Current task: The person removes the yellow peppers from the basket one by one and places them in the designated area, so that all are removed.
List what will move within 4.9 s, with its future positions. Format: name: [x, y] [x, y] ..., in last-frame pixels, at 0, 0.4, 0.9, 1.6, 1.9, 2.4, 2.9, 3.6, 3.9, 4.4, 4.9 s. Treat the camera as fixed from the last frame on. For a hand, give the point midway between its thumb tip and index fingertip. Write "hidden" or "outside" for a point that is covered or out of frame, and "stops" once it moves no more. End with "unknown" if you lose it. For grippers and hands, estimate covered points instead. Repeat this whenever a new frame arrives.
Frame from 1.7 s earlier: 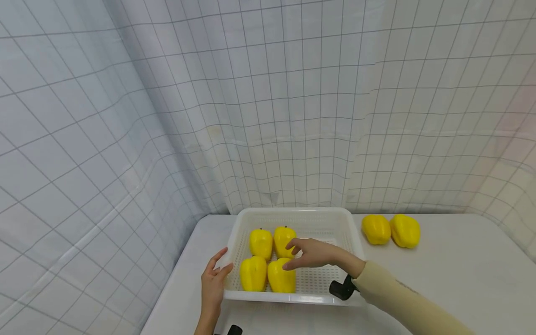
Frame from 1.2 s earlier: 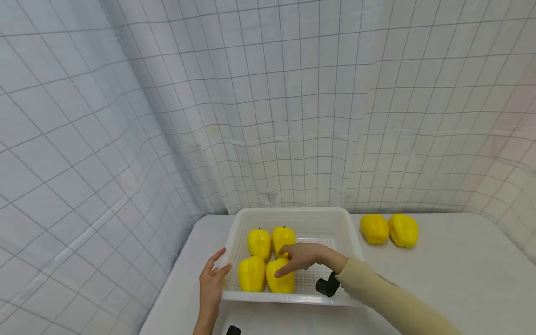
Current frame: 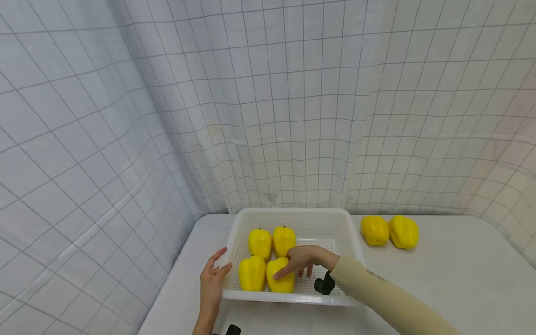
yellow bell pepper: [281, 276] [280, 276] [280, 276] [281, 277] [281, 276] [279, 272] [280, 263] [286, 250] [293, 238] [319, 227] [347, 221]
right hand: [273, 272] [272, 273] [271, 273] [271, 272] [271, 271] [271, 267] [271, 254] [277, 241] [287, 228] [312, 218] [341, 210]

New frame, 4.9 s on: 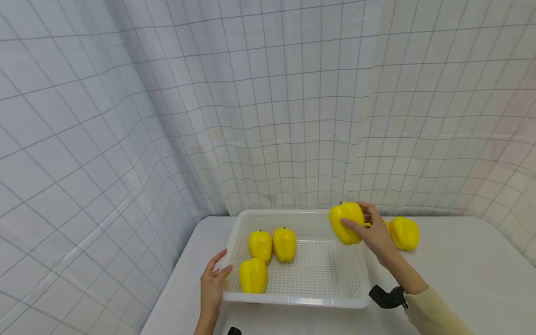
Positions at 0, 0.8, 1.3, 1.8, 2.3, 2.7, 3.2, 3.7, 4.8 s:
yellow bell pepper: [348, 222] [394, 214] [417, 215] [435, 221] [437, 229] [434, 232] stops
right hand: [341, 211] [391, 206] [416, 208] [432, 214] [437, 223] [436, 225] [435, 225] [434, 227] [441, 230]

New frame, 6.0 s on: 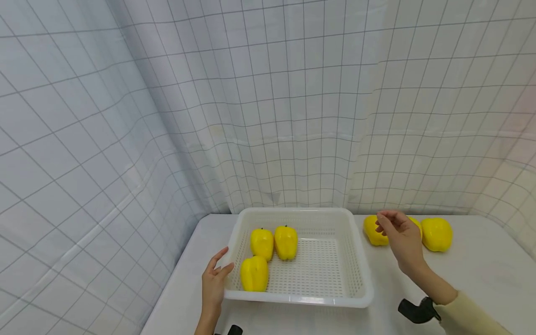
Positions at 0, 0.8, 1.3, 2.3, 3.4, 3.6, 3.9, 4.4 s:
right hand: [369, 216] [315, 219] [294, 220] [279, 230] [276, 235] stops

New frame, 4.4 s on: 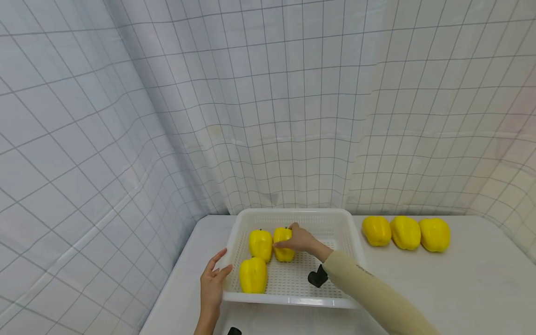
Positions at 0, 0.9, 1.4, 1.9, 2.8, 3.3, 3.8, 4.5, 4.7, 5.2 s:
yellow bell pepper: [285, 245] [285, 245] [286, 246] [288, 249] [287, 241] [289, 235] [294, 227] [319, 219] [334, 217] [363, 223]
right hand: [273, 238] [273, 241] [275, 241] [278, 243] [277, 235] [279, 228] [285, 219] [310, 212] [325, 211] [356, 216]

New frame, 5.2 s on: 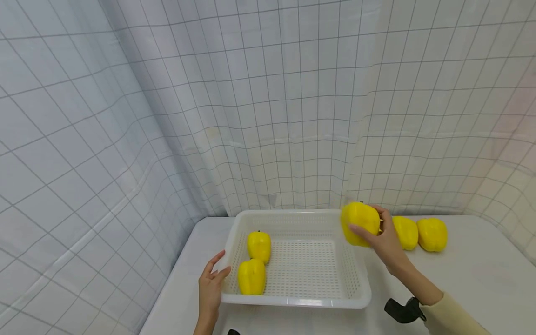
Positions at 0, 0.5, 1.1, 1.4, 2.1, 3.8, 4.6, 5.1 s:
yellow bell pepper: [360, 223] [394, 233] [435, 231] [452, 230] [467, 237] stops
right hand: [353, 216] [387, 226] [430, 227] [447, 226] [464, 232] [459, 234] unknown

